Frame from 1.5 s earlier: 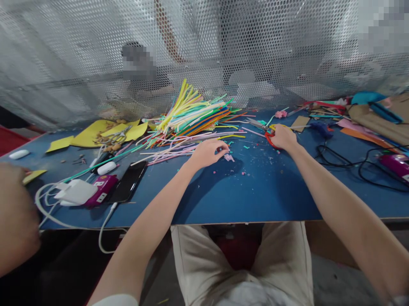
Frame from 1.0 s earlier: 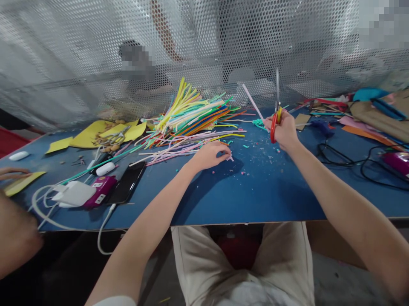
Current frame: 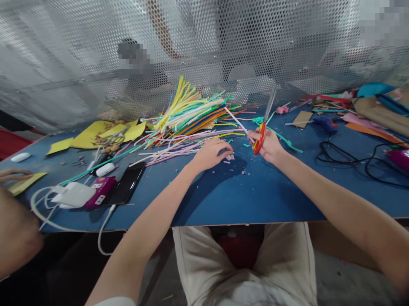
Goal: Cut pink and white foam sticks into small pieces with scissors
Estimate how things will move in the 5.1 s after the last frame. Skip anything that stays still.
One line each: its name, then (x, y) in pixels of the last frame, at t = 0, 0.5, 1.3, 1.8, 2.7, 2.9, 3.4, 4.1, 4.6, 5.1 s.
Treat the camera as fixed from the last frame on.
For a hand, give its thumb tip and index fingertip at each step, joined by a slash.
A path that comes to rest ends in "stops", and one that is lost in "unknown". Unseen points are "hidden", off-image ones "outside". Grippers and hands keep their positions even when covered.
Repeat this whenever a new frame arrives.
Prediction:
scissors with red and yellow handles: (263, 127) (266, 126) (246, 132) (243, 136) (241, 138) (240, 139) (243, 137) (247, 147) stops
long pale pink stick: (238, 122) (242, 121) (240, 137) (240, 137) (237, 142) (238, 139) (240, 139) (237, 130) stops
left hand: (232, 153)/(232, 153) (228, 164)/(228, 163) (234, 148)/(232, 146) (235, 150)/(232, 142) (235, 149)/(235, 149) (235, 149)/(235, 149) (233, 147)/(232, 144) (228, 141)/(221, 128) (229, 143)/(217, 121) (229, 142)/(218, 121)
right hand: (246, 130)/(259, 133) (249, 129)/(261, 131) (236, 146)/(243, 140) (235, 149)/(240, 142) (237, 148)/(244, 143) (237, 150)/(243, 144) (236, 147)/(245, 144) (239, 157)/(249, 154) stops

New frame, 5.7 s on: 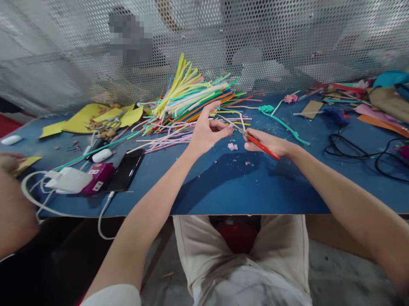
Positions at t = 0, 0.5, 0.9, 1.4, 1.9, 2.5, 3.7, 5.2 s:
scissors with red and yellow handles: (249, 137) (249, 137) (247, 138) (247, 137) (248, 133) (263, 116) hidden (255, 121)
left hand: (235, 131)/(222, 105) (233, 132)/(224, 106) (233, 131)/(224, 105) (231, 133)/(222, 107) (231, 132)/(224, 111) (229, 140)/(232, 141) (230, 128)/(229, 130) (242, 140)/(243, 143)
right hand: (243, 151)/(249, 144) (241, 150)/(250, 145) (240, 149)/(250, 144) (241, 148)/(251, 143) (239, 143)/(250, 139) (253, 125)/(261, 126) unknown

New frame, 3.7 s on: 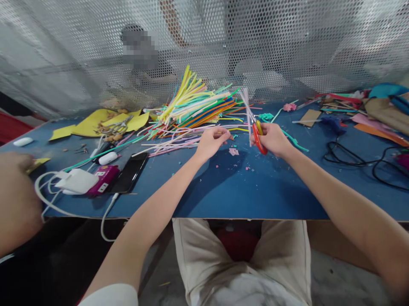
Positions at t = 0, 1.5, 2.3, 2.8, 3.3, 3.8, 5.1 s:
scissors with red and yellow handles: hidden (255, 128) (253, 131) (256, 139) (253, 142) (250, 143) (248, 145)
long pale pink stick: hidden (246, 121) (228, 99) (243, 108) (252, 111) (252, 112) (249, 112)
left hand: (232, 135)/(230, 136) (243, 145)/(244, 148) (234, 136)/(236, 136) (235, 138)/(236, 138) (233, 140)/(238, 138) (232, 139)/(236, 140) (230, 141)/(234, 141)

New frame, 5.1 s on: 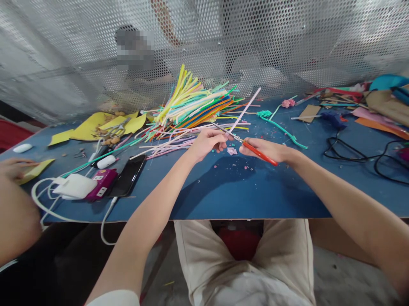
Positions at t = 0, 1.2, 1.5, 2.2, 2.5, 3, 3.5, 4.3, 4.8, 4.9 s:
scissors with red and yellow handles: (245, 144) (258, 125) (258, 124) (264, 120) (267, 119) (254, 128) (250, 132) (252, 129) (256, 127) (256, 128)
long pale pink stick: (245, 110) (233, 138) (234, 137) (230, 125) (238, 112) (243, 119) (248, 125) (251, 123) stops
left hand: (227, 140)/(232, 141) (231, 146)/(231, 148) (228, 147)/(233, 145) (222, 139)/(220, 141) (226, 133)/(224, 134) (235, 140)/(233, 143) (235, 148)/(231, 149) (226, 150)/(227, 148) (226, 145)/(229, 145) (227, 146)/(229, 146)
right hand: (239, 154)/(249, 153) (248, 130)/(257, 134) (249, 130)/(258, 132) (255, 122)/(255, 130) (257, 119)/(254, 131) (242, 135)/(241, 136) (239, 142)/(243, 141) (244, 138)/(248, 140) stops

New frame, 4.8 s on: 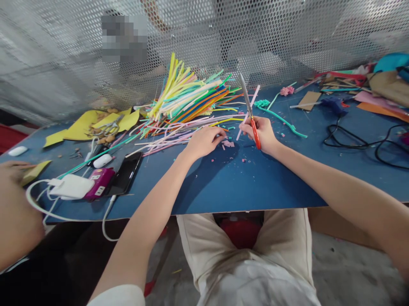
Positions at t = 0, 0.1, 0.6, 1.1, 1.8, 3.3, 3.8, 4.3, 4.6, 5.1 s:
scissors with red and yellow handles: (252, 118) (252, 119) (251, 118) (252, 119) (251, 120) (250, 133) (246, 134) (242, 135) (239, 136) (238, 134)
long pale pink stick: (249, 112) (248, 113) (246, 113) (247, 112) (247, 112) (241, 94) (248, 101) (248, 100) (246, 100) (224, 96)
short pink stick piece: (223, 146) (223, 146) (230, 139) (232, 139) (231, 136) hidden hidden hidden hidden hidden
left hand: (222, 138)/(225, 138) (223, 139)/(225, 139) (234, 136)/(233, 137) (235, 140)/(239, 139) (237, 138)/(238, 139) (230, 129)/(233, 130) (230, 130)/(231, 130) (229, 130)/(229, 132) (228, 130)/(228, 131) (226, 128)/(227, 129)
right hand: (239, 127)/(245, 129) (239, 128)/(244, 130) (237, 130)/(241, 132) (237, 129)/(240, 133) (238, 127)/(239, 132) (242, 145)/(254, 139) (240, 147)/(248, 141) (235, 148)/(244, 142) (234, 148)/(243, 142) (230, 146)/(241, 141)

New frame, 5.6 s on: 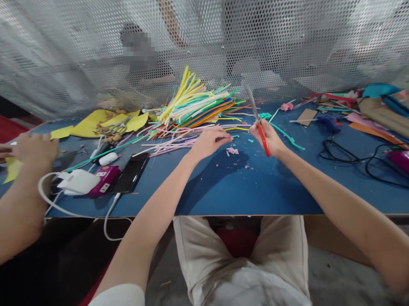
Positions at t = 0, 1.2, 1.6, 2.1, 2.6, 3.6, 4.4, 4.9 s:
scissors with red and yellow handles: (259, 124) (263, 135) stops
long pale pink stick: hidden hidden (235, 134) (237, 137) (240, 140) (242, 140) (244, 141) (239, 138)
left hand: (233, 140)/(234, 141) (224, 140)/(223, 140) (228, 135)/(227, 134) (237, 145)/(241, 147) (229, 137)/(232, 137) (233, 139)/(235, 139) (235, 140)/(237, 138) (230, 136)/(231, 136)
right hand: (249, 129)/(256, 131) (262, 137)/(271, 133) (250, 146)/(247, 134) (245, 150)/(244, 151) (252, 146)/(251, 148) (264, 139)/(256, 138) (251, 141)/(256, 145) (252, 141)/(257, 147)

